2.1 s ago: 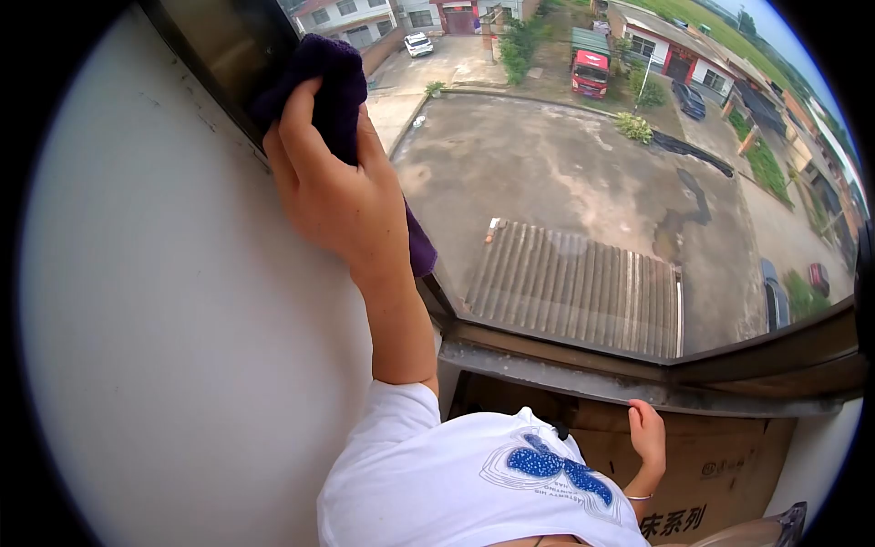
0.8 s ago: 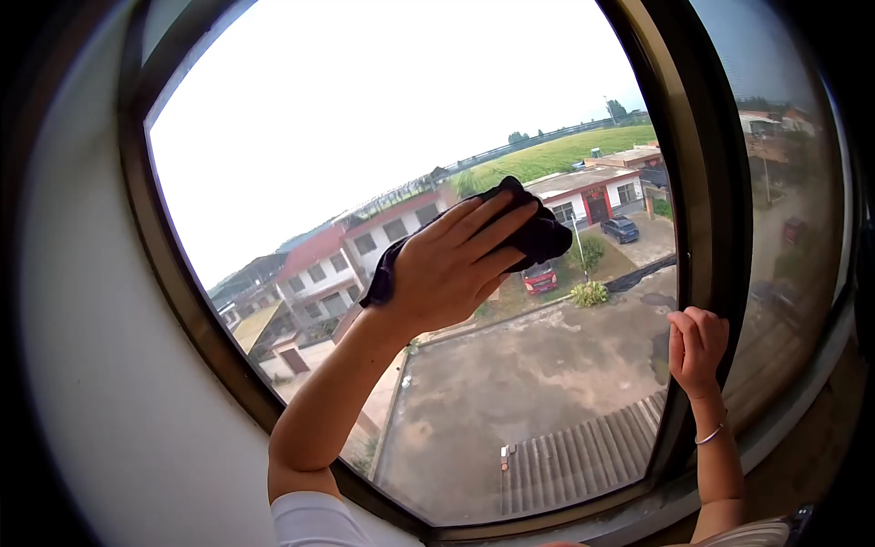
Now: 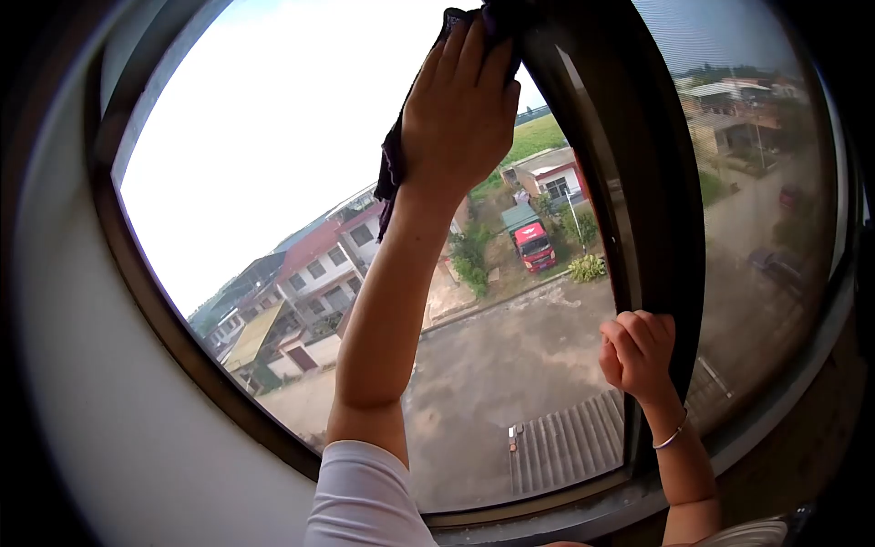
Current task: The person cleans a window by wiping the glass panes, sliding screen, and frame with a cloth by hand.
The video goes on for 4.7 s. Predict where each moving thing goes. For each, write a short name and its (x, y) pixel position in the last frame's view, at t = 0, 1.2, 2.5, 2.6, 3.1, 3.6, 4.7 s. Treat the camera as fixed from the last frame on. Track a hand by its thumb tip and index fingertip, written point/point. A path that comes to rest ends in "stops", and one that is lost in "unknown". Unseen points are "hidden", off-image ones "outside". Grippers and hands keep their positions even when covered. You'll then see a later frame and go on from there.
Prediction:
purple cloth: (437, 89) (550, 240) (469, 405) (504, 336) (414, 423) (383, 315) (341, 449)
left hand: (518, 88)/(510, 46) (293, 400)/(275, 384) (276, 409)/(251, 390) stops
right hand: (610, 334)/(609, 330) (549, 165)/(542, 105) (492, 412)/(459, 413) (508, 352)/(477, 347) (435, 433)/(405, 429) (364, 245)/(330, 227) (363, 454)/(339, 451)

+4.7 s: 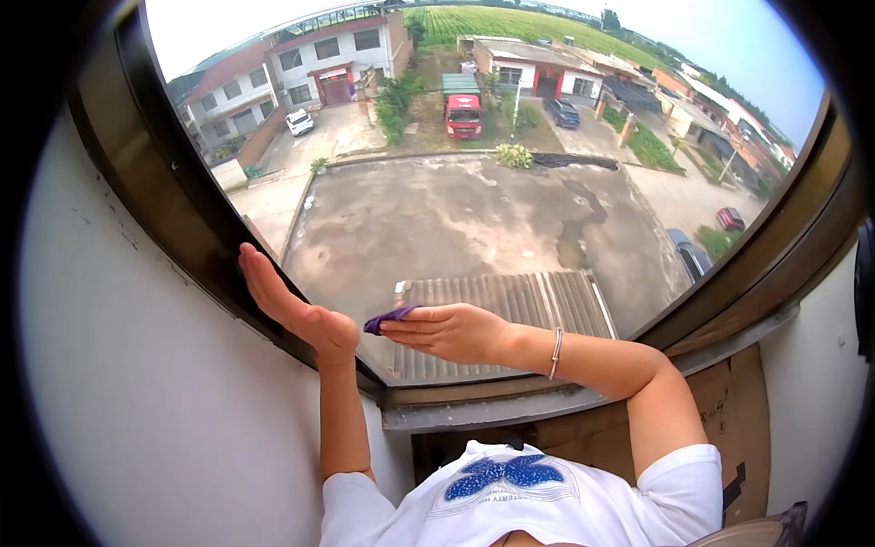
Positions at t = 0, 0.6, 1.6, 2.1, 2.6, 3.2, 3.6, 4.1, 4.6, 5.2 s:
purple cloth: (388, 319) (327, 166) (443, 407) (318, 319) (390, 363) (603, 315) (673, 279) (764, 220) (672, 300) (617, 352)
left hand: (309, 312)/(256, 253) (349, 416)/(314, 362) (422, 433)/(396, 409) (350, 334)/(302, 317) (398, 363)/(374, 351) (599, 322)/(621, 309) unknown
right hand: (427, 328)/(387, 323) (210, 56)/(165, 43) (448, 390)/(432, 383) (559, 407)/(550, 408) (554, 437)/(546, 435) (622, 475)/(613, 472) unknown

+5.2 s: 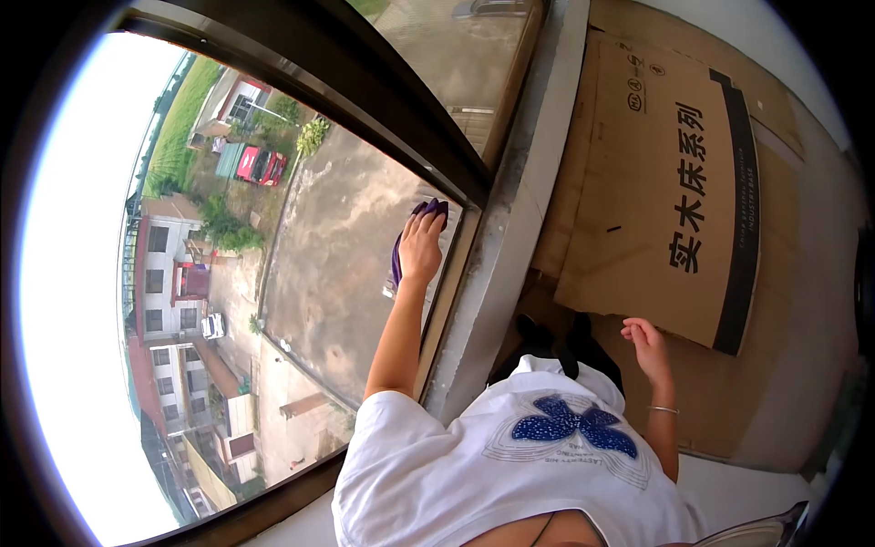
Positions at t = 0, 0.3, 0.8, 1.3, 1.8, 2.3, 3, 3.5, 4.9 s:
purple cloth: (421, 226) (459, 290) (446, 313) (265, 244) (384, 176) hidden hidden hidden (430, 190)
left hand: (430, 233)/(438, 209) (428, 268)/(426, 253) (384, 351)/(357, 331) (268, 422)/(242, 437) (248, 410)/(223, 424) (249, 414)/(226, 427) (256, 412)/(231, 422) (261, 408)/(236, 417) (250, 429)/(226, 431)
right hand: (634, 325)/(626, 324) (601, 303)/(592, 303) (452, 294)/(438, 272) (267, 296)/(238, 280) (365, 220)/(359, 184) unknown

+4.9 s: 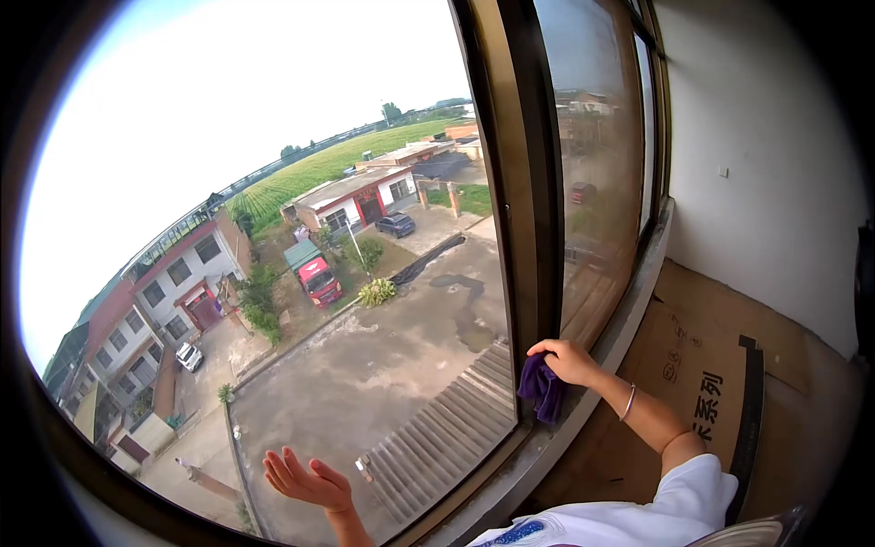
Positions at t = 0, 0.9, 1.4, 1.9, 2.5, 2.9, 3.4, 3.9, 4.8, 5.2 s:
purple cloth: (541, 386) hidden hidden (538, 285) (530, 425) (560, 428) (519, 427) (511, 481) outside (495, 459)
left hand: (310, 465)/(282, 449) (309, 465)/(286, 457) (311, 466)/(282, 460) (313, 459)/(288, 448) (319, 455)/(293, 442) (318, 454)/(288, 441) (314, 454)/(291, 442) (336, 508)/(313, 497) outside outside
right hand: (546, 356)/(532, 354) outside outside (517, 295)/(518, 293) (531, 434)/(528, 423) (564, 449)/(565, 447) (525, 435)/(521, 429) (509, 465)/(504, 462) outside (491, 467)/(484, 461)

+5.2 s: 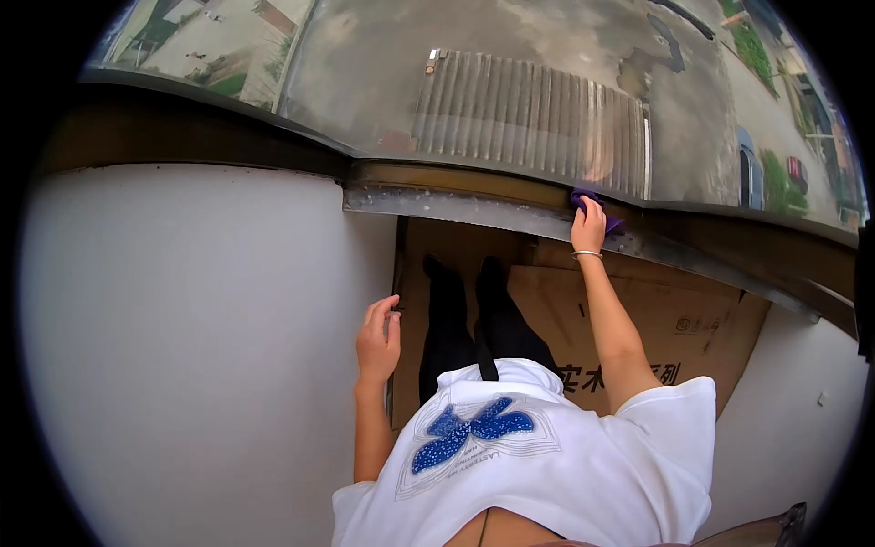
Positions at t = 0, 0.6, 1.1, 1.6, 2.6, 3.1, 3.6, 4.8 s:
purple cloth: (591, 208) (382, 167) (361, 199) (406, 195) (563, 216) (691, 277) (675, 309) (580, 276)
left hand: (392, 316)/(392, 299) (372, 362)/(374, 353) (371, 356)/(372, 346) (376, 345)/(379, 335) (434, 322)/(438, 313) (537, 340)/(537, 330) (672, 325)/(681, 303) (586, 256)/(574, 252)
right hand: (578, 208)/(582, 195) (363, 182)/(349, 171) (365, 197)/(359, 189) (417, 217)/(405, 209) (541, 228)/(537, 220) (684, 292)/(688, 280) (677, 337)/(667, 314) (710, 348)/(704, 344)

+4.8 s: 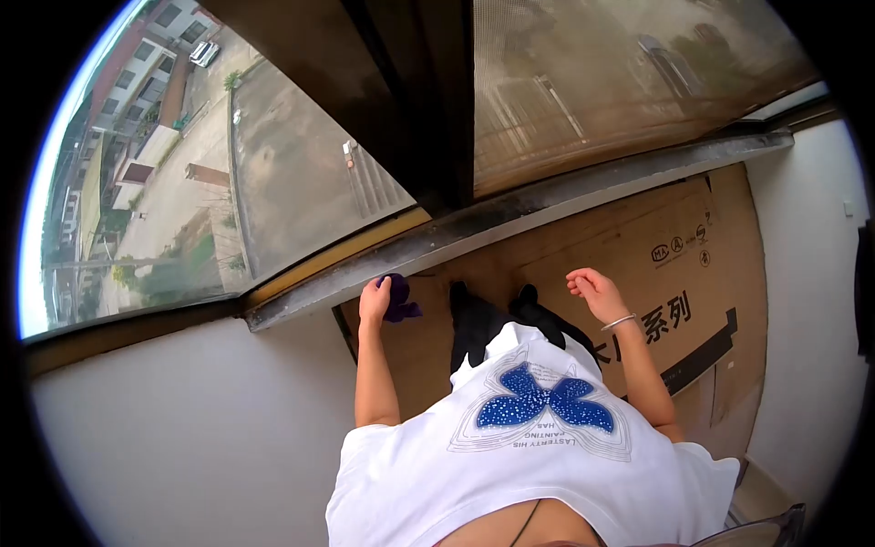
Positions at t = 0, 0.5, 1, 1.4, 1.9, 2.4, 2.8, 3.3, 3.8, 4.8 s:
purple cloth: (396, 297) (486, 257) (127, 37) (405, 178) hidden hidden hidden hidden (484, 189) (449, 217)
left hand: (385, 279)/(383, 280) (435, 261)/(459, 248) (367, 268)/(378, 258) (356, 285)/(364, 277) (371, 231)/(378, 225) (407, 154)/(385, 129) (406, 135)/(413, 116) (367, 175)/(340, 158) (389, 265)/(340, 254) (418, 80)/(385, 48)
right hand: (578, 279)/(569, 279) (489, 264)/(471, 227) unknown

